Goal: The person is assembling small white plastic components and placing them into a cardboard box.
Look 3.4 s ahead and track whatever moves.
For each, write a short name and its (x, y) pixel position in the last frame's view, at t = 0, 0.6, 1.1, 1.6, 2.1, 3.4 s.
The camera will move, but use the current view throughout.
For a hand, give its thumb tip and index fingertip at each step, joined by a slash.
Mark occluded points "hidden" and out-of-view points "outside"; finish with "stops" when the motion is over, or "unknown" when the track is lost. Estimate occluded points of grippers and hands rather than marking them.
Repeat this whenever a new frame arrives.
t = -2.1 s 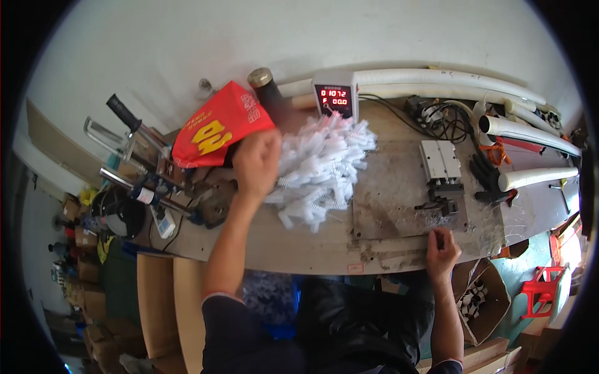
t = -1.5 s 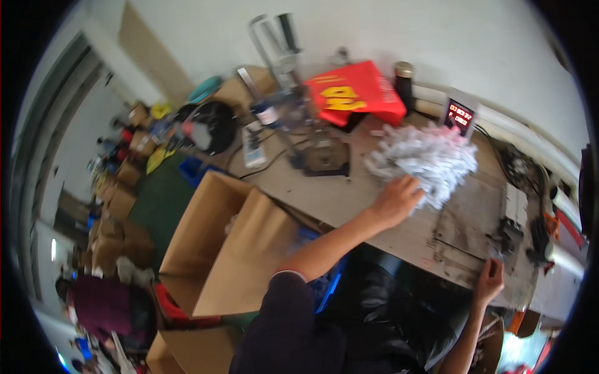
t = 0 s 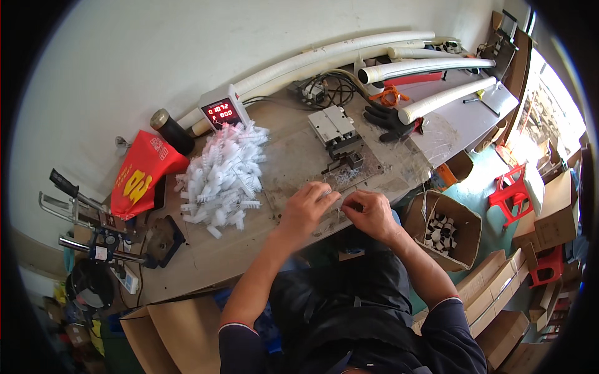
small white bristle brush: hidden (349, 167) (348, 165) (345, 163) (343, 162) (320, 187)
left hand: (322, 204)/(337, 194) (297, 180)/(293, 171) (300, 181)/(298, 176) (299, 182)/(296, 176) (305, 181)/(301, 176) (302, 199)/(303, 196)
right hand: (346, 208)/(347, 204) (357, 180)/(359, 179) (358, 177)/(360, 176) (353, 172)/(358, 174) (391, 216)/(392, 219) (385, 232)/(399, 220)

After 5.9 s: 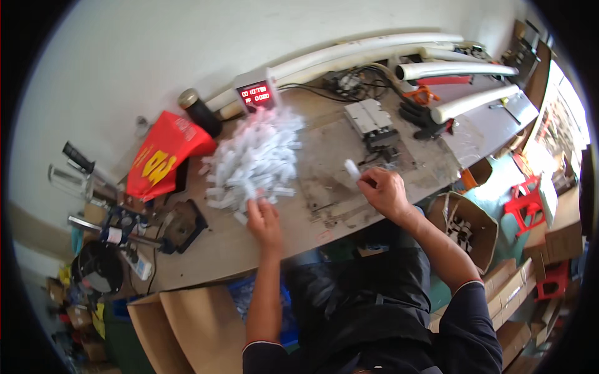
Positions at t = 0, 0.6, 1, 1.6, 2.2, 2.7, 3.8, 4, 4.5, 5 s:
small white bristle brush: (352, 169) (388, 161) (387, 159) (388, 158) (382, 156) (379, 154) (382, 170) (381, 177) hidden hidden
handful of white brushes: (251, 192) (282, 171) (304, 166) (310, 167) (313, 167) (367, 164) (354, 181) (357, 184) (331, 192) (269, 204)
left hand: (265, 199)/(269, 194) (295, 169)/(292, 163) (315, 166)/(308, 155) (318, 168)/(317, 161) (320, 167)/(319, 164) (371, 168)/(365, 158) (365, 189)/(367, 190) (369, 192)/(371, 194) (338, 196)/(330, 189) (270, 207)/(263, 200)
right hand: (361, 183)/(365, 182) (396, 175)/(396, 176) (392, 171)/(395, 173) (393, 172)/(395, 173) (388, 168)/(391, 171) (387, 168)/(391, 171) (393, 167)/(387, 160) (386, 169)/(381, 167) (393, 172)/(389, 166) (388, 175)/(386, 171)

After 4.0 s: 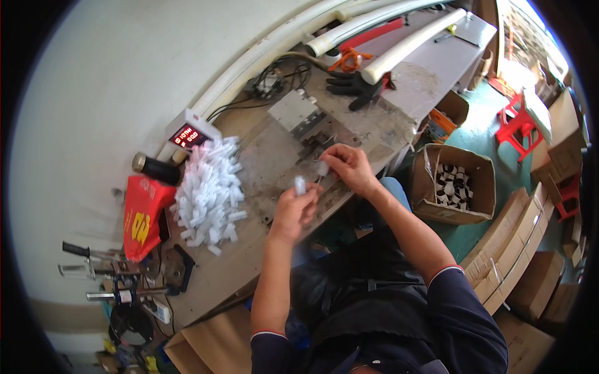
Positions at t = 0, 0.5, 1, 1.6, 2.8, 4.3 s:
handful of white brushes: (299, 185) (278, 202) (234, 229) (244, 206) (273, 175) (309, 162)
left hand: (314, 189)/(319, 189) (284, 204)/(276, 199) (235, 232)/(227, 227) (251, 201)/(255, 196) (280, 172)/(279, 170) (308, 171)/(303, 159)
right hand: (325, 159)/(321, 158) (332, 160)/(328, 154) (329, 164)/(327, 160) (297, 193)/(295, 188) (336, 160)/(341, 161) (329, 150)/(336, 152)

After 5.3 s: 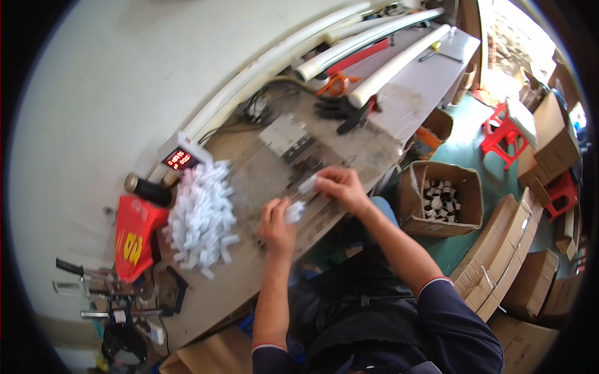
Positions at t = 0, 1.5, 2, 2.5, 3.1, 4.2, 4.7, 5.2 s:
handful of white brushes: (295, 211) (295, 198) (291, 197) (264, 215) (237, 250) (267, 217) (279, 210) (279, 203)
small white bristle brush: hidden hidden hidden hidden hidden (286, 211) (299, 205) (300, 199)
left hand: (282, 214)/(286, 201) (299, 198)/(294, 200) (293, 202)/(288, 200) (270, 218)/(261, 211) (234, 257)/(228, 243) (281, 212)/(281, 209) (295, 206)/(295, 205) (295, 199)/(295, 198)
right hand: (314, 186)/(310, 182) (302, 194)/(302, 190) (300, 195)/(297, 191) (313, 195)/(311, 186) (377, 221)/(380, 204) (300, 225)/(303, 221) (308, 216)/(311, 219) (309, 209)/(312, 212)

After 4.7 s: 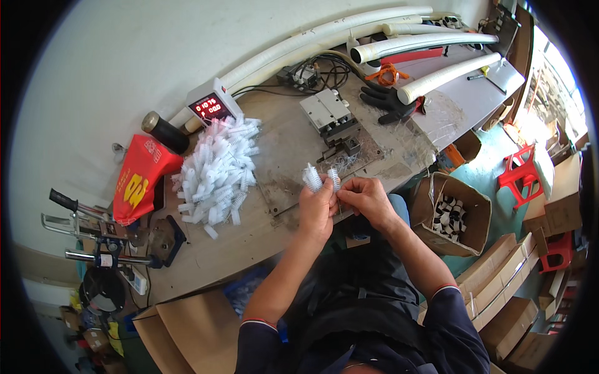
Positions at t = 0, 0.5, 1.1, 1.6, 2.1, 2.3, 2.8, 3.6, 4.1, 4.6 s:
handful of white brushes: (312, 178) (313, 171) (297, 167) (300, 168) (301, 169) (302, 170) (322, 164) (313, 177) (347, 177) (244, 225)
small white bristle brush: (333, 179) (335, 172) (347, 152) (348, 151) (347, 152) (346, 150) (340, 149) (337, 159) hidden hidden
left hand: (329, 178)/(328, 177) (331, 171)/(330, 170) (306, 162)/(302, 162) (308, 164)/(306, 163) (309, 165)/(306, 165) (307, 167)/(302, 165) (317, 170)/(314, 158) (311, 186)/(308, 174) (333, 189)/(337, 171) (242, 231)/(233, 219)
right hand: (339, 192)/(340, 196) (343, 185)/(343, 189) (355, 164)/(357, 164) (356, 164)/(359, 164) (355, 163)/(359, 164) (354, 162)/(358, 163) (350, 159)/(355, 163) (349, 161)/(350, 153) (347, 164)/(343, 161) (348, 166)/(345, 162)

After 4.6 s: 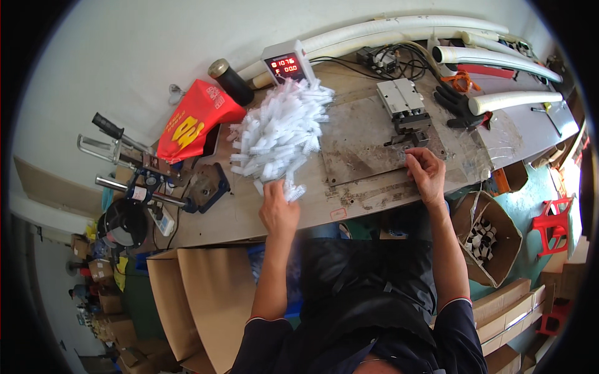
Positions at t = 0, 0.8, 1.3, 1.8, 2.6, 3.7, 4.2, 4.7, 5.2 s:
handful of white brushes: (292, 190) (251, 172) (338, 158) (366, 147) (371, 149) (384, 148) (376, 162) (397, 170) (325, 174)
small white bristle brush: hidden hidden (367, 168) (397, 158) (407, 142) (401, 137) (398, 151) hidden hidden
left hand: (289, 195)/(283, 181) (264, 167)/(252, 160) (356, 162)/(353, 158) (374, 147)/(370, 143) (373, 147)/(369, 140) (373, 154)/(377, 140) (366, 160)/(374, 148) (379, 169)/(392, 153) (310, 184)/(314, 165)
right hand: (408, 156)/(405, 152) (390, 160)/(391, 156) (381, 175)/(384, 170) (405, 175)/(408, 175) (411, 156)/(415, 158) (414, 147)/(416, 152) (410, 152)/(410, 142) (406, 158)/(405, 154) (416, 153)/(413, 149)

